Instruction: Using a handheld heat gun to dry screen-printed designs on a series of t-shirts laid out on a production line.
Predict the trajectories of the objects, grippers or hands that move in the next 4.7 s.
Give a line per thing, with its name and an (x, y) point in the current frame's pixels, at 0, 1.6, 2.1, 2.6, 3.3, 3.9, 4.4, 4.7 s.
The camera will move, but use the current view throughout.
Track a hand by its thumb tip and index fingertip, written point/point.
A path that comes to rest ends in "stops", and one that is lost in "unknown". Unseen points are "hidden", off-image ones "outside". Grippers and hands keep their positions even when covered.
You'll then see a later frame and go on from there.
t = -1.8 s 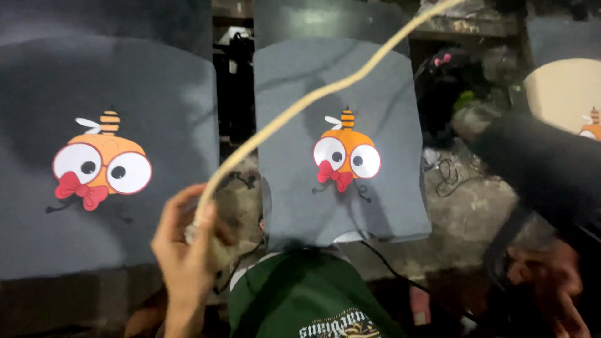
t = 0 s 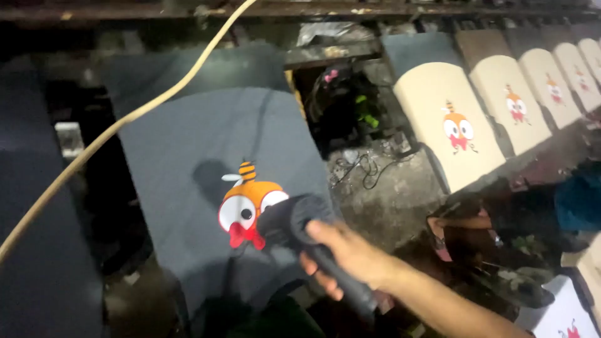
black heat gun: (308, 235) (367, 229) (348, 246) (309, 216) (282, 206) (247, 218) (286, 231) (231, 236)
right hand: (309, 221)/(312, 268) (376, 210)/(368, 260) (354, 227)/(346, 275) (312, 206)/(310, 250) (284, 192)/(288, 239) (253, 194)/(260, 248) (290, 213)/(296, 260) (239, 220)/(249, 272)

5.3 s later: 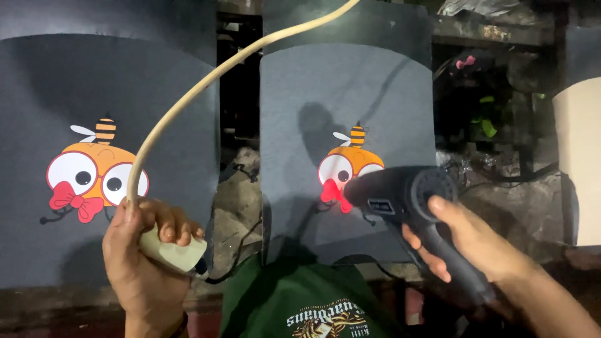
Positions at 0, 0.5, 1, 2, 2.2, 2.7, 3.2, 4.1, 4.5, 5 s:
black heat gun: (413, 207) (419, 162) (423, 127) (439, 134) (435, 170) (470, 187) outside (400, 287) (376, 255) (338, 267)
cream extension socket with cable: (174, 251) (179, 248) (177, 245) (183, 245) (192, 245) outside outside outside outside outside
left hand: (138, 210)/(151, 232) (143, 206)/(157, 232) (142, 202)/(155, 225) (148, 203)/(160, 227) (158, 204)/(169, 222) outside/(133, 332) outside outside outside outside
right hand: (435, 191)/(415, 241) (444, 144)/(417, 197) (437, 111)/(413, 167) (459, 117)/(434, 173) (457, 155)/(431, 205) (477, 181)/(454, 225) outside/(411, 290) (417, 283)/(401, 321) (392, 255)/(380, 294) (354, 254)/(351, 299)

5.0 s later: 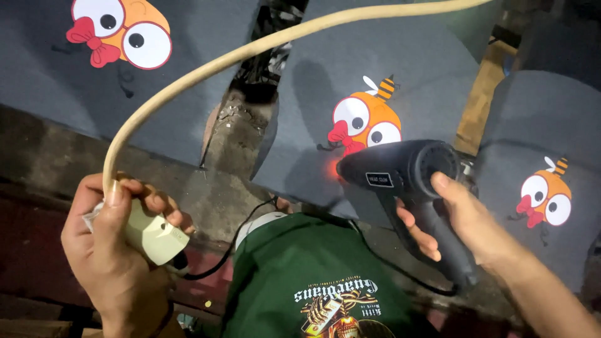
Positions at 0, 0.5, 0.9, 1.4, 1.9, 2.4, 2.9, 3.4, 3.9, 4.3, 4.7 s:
black heat gun: (411, 183) (421, 142) (410, 119) (385, 165) (441, 134) (430, 128) (436, 89) (413, 86) (413, 134) (429, 80) (447, 128)
cream extension socket with cable: (152, 235) (148, 224) (146, 222) (153, 216) (176, 197) (179, 197) (184, 191) (177, 203) (176, 214) (176, 215) (185, 201)
left hand: (125, 187)/(137, 198) (117, 176)/(127, 189) (116, 177)/(130, 187) (124, 172)/(137, 184) (149, 150)/(158, 165) (149, 150)/(154, 163) (154, 142)/(153, 158) (146, 158)/(152, 172) (144, 168)/(145, 179) (148, 167)/(147, 181) (160, 151)/(168, 165)
right hand: (438, 171)/(409, 216) (435, 131)/(407, 183) (421, 104)/(398, 162) (410, 151)/(391, 202) (450, 121)/(427, 171) (455, 114)/(425, 170) (448, 71)/(417, 120) (431, 62)/(414, 130) (428, 117)/(420, 171) (446, 63)/(420, 125) (467, 115)/(442, 172)

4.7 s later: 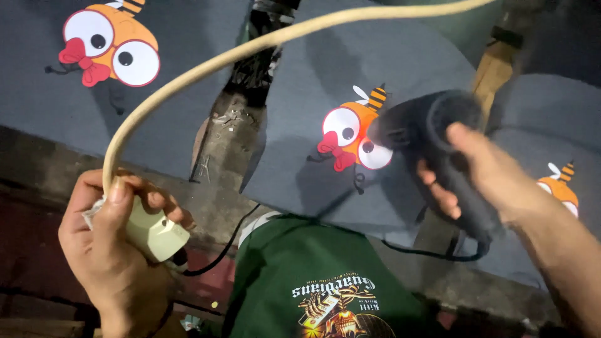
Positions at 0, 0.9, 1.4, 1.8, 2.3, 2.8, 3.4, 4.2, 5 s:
black heat gun: (432, 143) (478, 181) (474, 142) (485, 129) (465, 127) (422, 77) (442, 65) (465, 89) (452, 104)
cream extension socket with cable: (153, 232) (192, 212) (194, 206) (205, 196) (213, 189) (194, 202) (169, 257) outside hidden
left hand: (125, 185)/(136, 196) (174, 163)/(171, 174) (172, 158)/(171, 171) (182, 145)/(177, 160) (195, 140)/(192, 155) (166, 162)/(168, 175) (130, 211)/(142, 214) outside unknown
right hand: (451, 130)/(429, 188) (500, 167)/(463, 216) (493, 138)/(455, 189) (505, 125)/(467, 179) (498, 108)/(458, 169) (441, 68)/(418, 139) (458, 47)/(437, 117) (478, 59)/(468, 127) (466, 76)/(460, 135)

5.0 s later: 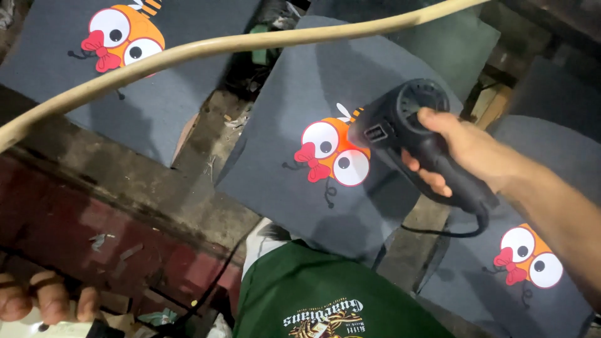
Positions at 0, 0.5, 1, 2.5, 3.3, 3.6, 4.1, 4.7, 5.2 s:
black heat gun: (408, 130) (487, 126) hidden (329, 213) (332, 174) (340, 176) (318, 181) (291, 158) (334, 167)
cream extension socket with cable: hidden hidden (26, 194) outside (16, 153) (45, 155) (36, 153) (37, 153) (25, 154)
right hand: (422, 104)/(416, 160) (492, 131)/(488, 112) unknown

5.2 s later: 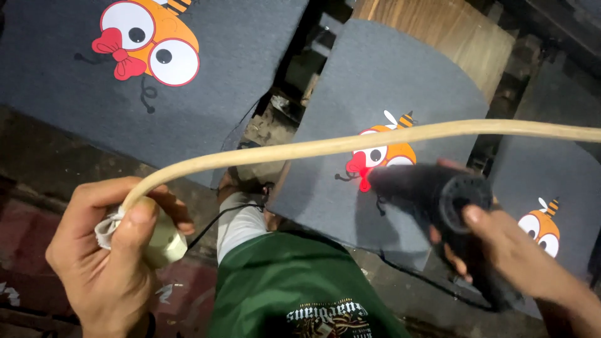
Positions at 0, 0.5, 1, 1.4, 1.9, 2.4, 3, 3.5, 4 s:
black heat gun: (443, 207) (452, 217) (432, 204) (420, 199) (435, 172) (428, 162) (436, 152) (443, 164) (438, 191)
cream extension socket with cable: (161, 239) (154, 236) (135, 237) (130, 236) (129, 234) (122, 236) (126, 236) (120, 234) (120, 229)
left hand: (147, 204)/(150, 196) (138, 197)/(139, 188) (107, 203)/(107, 192) (98, 201)/(101, 191) (101, 198)/(104, 188) (87, 201)/(89, 189) (95, 201)/(97, 187) (91, 195)/(96, 186) (93, 187)/(93, 181)
right hand: (465, 209)/(438, 163) (475, 226)/(445, 181) (460, 205)/(427, 186) (447, 198)/(417, 209) (448, 176)/(425, 136) (445, 153)/(417, 189) (452, 134)/(421, 166) (471, 148)/(439, 194) (453, 191)/(431, 148)

